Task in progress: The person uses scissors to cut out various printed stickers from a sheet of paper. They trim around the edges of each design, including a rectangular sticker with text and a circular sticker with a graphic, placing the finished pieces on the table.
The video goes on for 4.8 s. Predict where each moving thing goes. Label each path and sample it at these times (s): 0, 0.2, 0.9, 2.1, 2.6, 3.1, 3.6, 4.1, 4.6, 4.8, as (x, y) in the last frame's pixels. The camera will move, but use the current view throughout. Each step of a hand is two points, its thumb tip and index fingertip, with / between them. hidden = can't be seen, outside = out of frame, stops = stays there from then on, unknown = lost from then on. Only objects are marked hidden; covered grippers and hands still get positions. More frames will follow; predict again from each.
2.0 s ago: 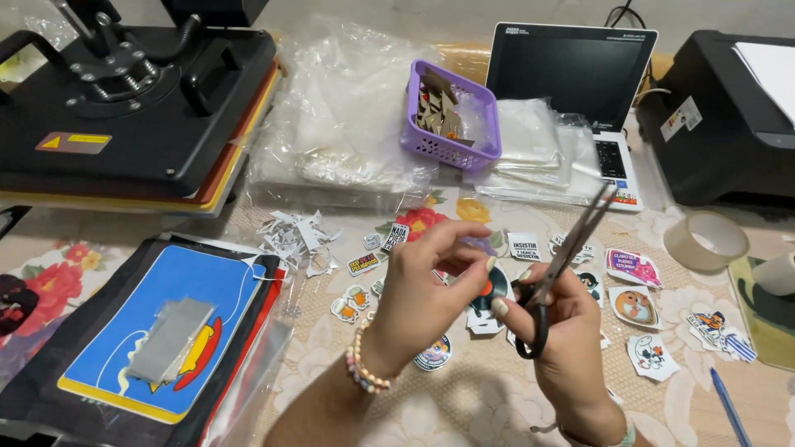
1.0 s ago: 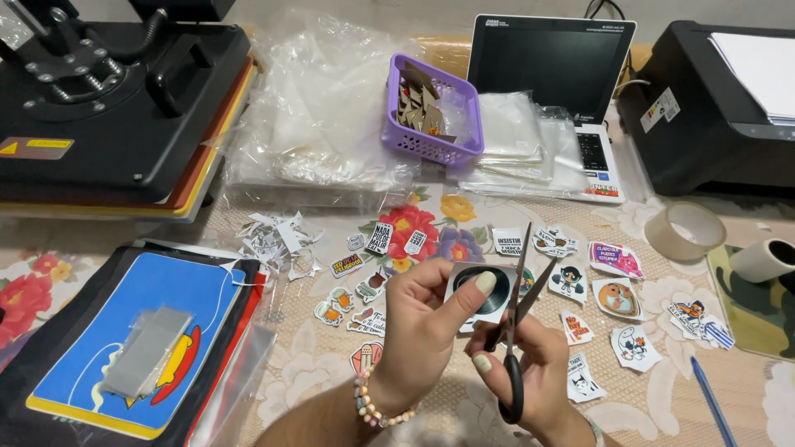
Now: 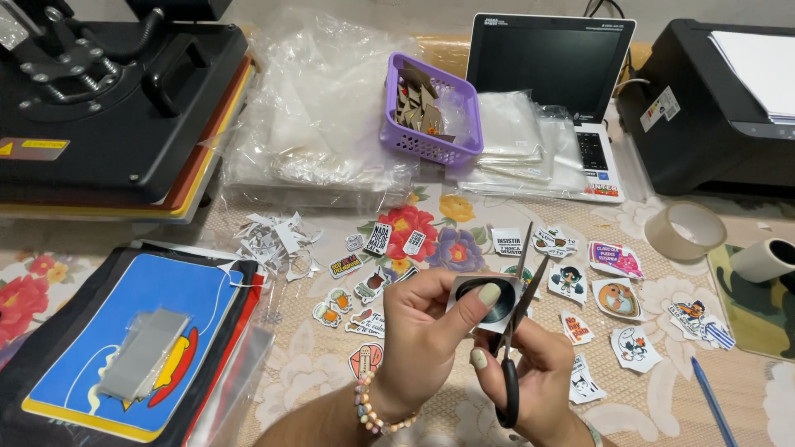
vinyl record sticker: (483, 300) (483, 301) (485, 305) (474, 307) (472, 308) (484, 302) (482, 304) (478, 298) (469, 299) (467, 299)
left hand: (494, 293)/(494, 292) (492, 292)/(492, 291) (493, 295)/(494, 298) (486, 302)/(491, 297) (481, 304)/(488, 292) (508, 314)/(510, 300) (497, 296)/(509, 287) (495, 290)/(501, 300) (485, 292)/(485, 298) (482, 294)/(485, 291)

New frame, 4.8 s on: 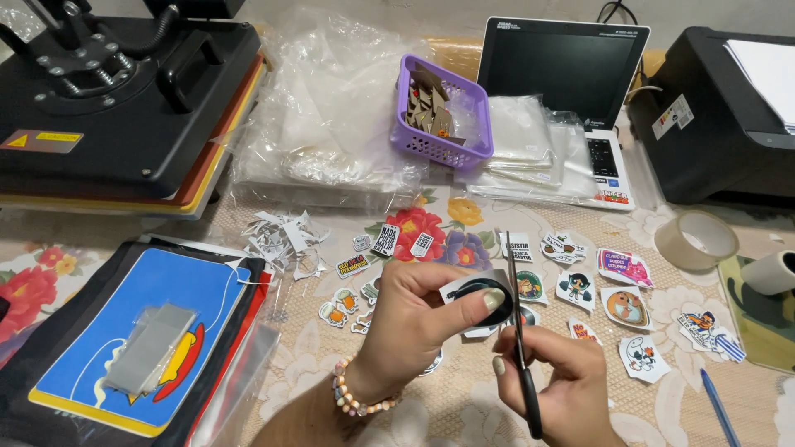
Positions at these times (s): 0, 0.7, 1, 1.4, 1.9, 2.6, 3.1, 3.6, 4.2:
vinyl record sticker: (481, 303) (487, 301) (489, 302) (498, 310) (493, 305) (480, 312) (498, 313) (502, 312) (490, 312)
left hand: (496, 298)/(498, 296) (509, 308)/(506, 300) (499, 296)/(506, 292) (511, 306)/(519, 296) (507, 298)/(477, 327) (491, 314)/(493, 305) (516, 311)/(520, 316) (521, 308)/(512, 333) (509, 314)/(513, 306)

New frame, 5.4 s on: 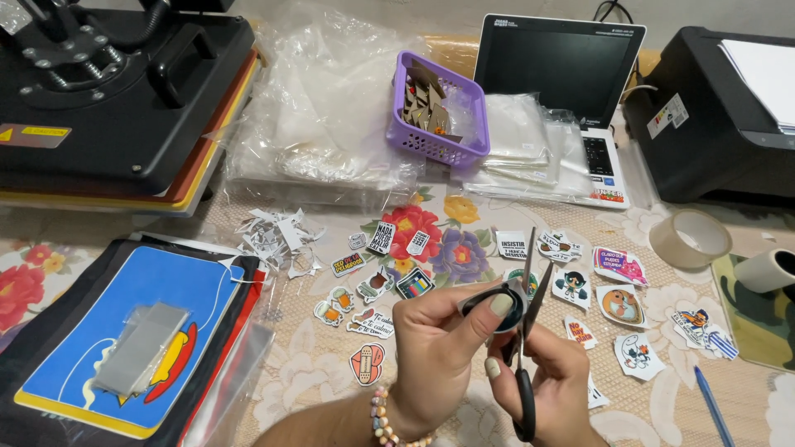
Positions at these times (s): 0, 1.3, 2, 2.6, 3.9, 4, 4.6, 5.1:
vinyl record sticker: (493, 309) (492, 304) (497, 309) (493, 310) (497, 320) (496, 320) (497, 325) (505, 324)
left hand: (509, 303)/(515, 302) (507, 293)/(498, 332) (514, 301)/(522, 294) (508, 308)/(513, 293) (511, 312)/(515, 307) (508, 312)/(513, 306) (511, 319)/(516, 302) (519, 316)/(519, 310)
right hand: (490, 357)/(498, 357) (491, 354)/(498, 352) (499, 356)/(506, 357) (503, 364)/(507, 365) (504, 367)/(512, 372) (504, 368)/(512, 373) (503, 366)/(508, 371) (504, 361)/(500, 349)

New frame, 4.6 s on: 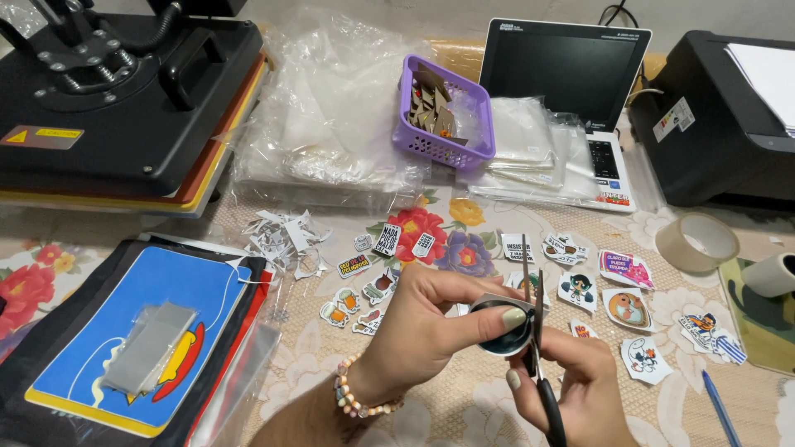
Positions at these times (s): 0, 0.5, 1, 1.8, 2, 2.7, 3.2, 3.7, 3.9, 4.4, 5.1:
black-handled scissors: (534, 343) (541, 341) (544, 334) (548, 334) (546, 334) (535, 337) (540, 337) (546, 332) (545, 334) (535, 338) (518, 344)
vinyl record sticker: (504, 325) (512, 325) (519, 323) (517, 323) (514, 320) (489, 299) (499, 289) (512, 295) (510, 293) (507, 287) (505, 286)
left hand: (518, 320)/(523, 303) (526, 316)/(526, 311) (528, 313)/(535, 303) (529, 314)/(535, 303) (526, 311)/(528, 305) (507, 289)/(509, 286) (525, 307)/(516, 306) (522, 309)/(524, 311) (519, 310)/(521, 309) (509, 299)/(506, 299) (503, 286)/(501, 284)
right hand: (509, 368)/(514, 373) (510, 362)/(506, 350) (515, 359)/(515, 350) (519, 358)/(517, 341) (518, 359)/(516, 346) (511, 366)/(514, 366) (510, 363)/(511, 356) (513, 360)/(516, 355) (515, 360)/(515, 351) (512, 367)/(512, 363) (498, 375)/(499, 370)

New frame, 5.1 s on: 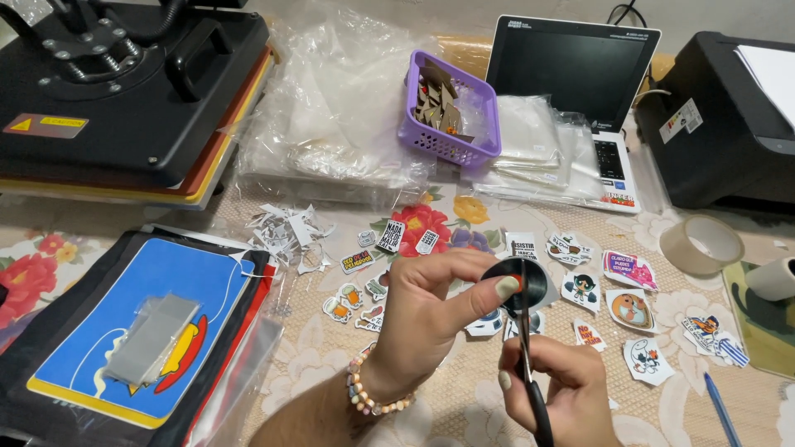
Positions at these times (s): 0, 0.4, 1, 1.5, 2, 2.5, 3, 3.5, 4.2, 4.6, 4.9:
black-handled scissors: (524, 343) (533, 344) (552, 337) (552, 334) (551, 330) (547, 331) (543, 331) (538, 332) (537, 326) (546, 325) (551, 324)
vinyl record sticker: (515, 284) (523, 293) (528, 295) (527, 295) (525, 291) (521, 283) (515, 280) (508, 276) (514, 266) (523, 286) (530, 292)
left hand: (514, 284)/(512, 282) (524, 298)/(520, 289) (532, 310)/(528, 299) (533, 312)/(532, 299) (530, 304)/(529, 296) (522, 294)/(521, 293) (516, 288)/(514, 282) (506, 279)/(503, 276) (517, 278)/(522, 275) (527, 294)/(510, 320) (532, 300)/(518, 324)
right hand: (503, 374)/(504, 369) (508, 369)/(508, 357) (520, 366)/(521, 360) (519, 361)/(520, 355) (519, 358)/(523, 358) (518, 358)/(522, 360) (515, 358)/(520, 358) (510, 359)/(515, 361) (510, 356)/(512, 352) (515, 352)/(520, 348) (519, 351)/(525, 343)

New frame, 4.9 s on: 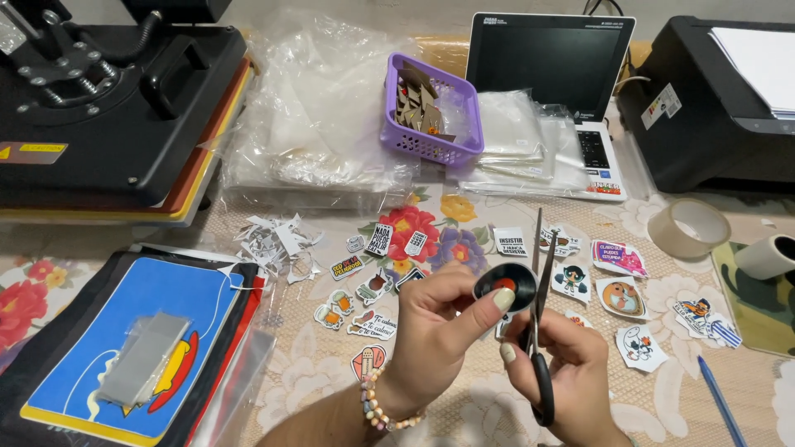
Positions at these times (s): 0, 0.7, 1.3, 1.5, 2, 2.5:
black-handled scissors: (534, 317) (534, 316) (533, 315) (531, 314) (529, 315) (567, 309)
left hand: (508, 295)/(496, 320) (509, 295)/(492, 322) (503, 288)/(498, 299) (497, 285)/(499, 290) (494, 283)/(490, 295) (495, 282)/(490, 295)
right hand: (504, 346)/(509, 337) (508, 345)/(510, 328) (508, 344)/(510, 344) (506, 344)/(509, 339) (506, 344)/(507, 335) (511, 341)/(530, 312)

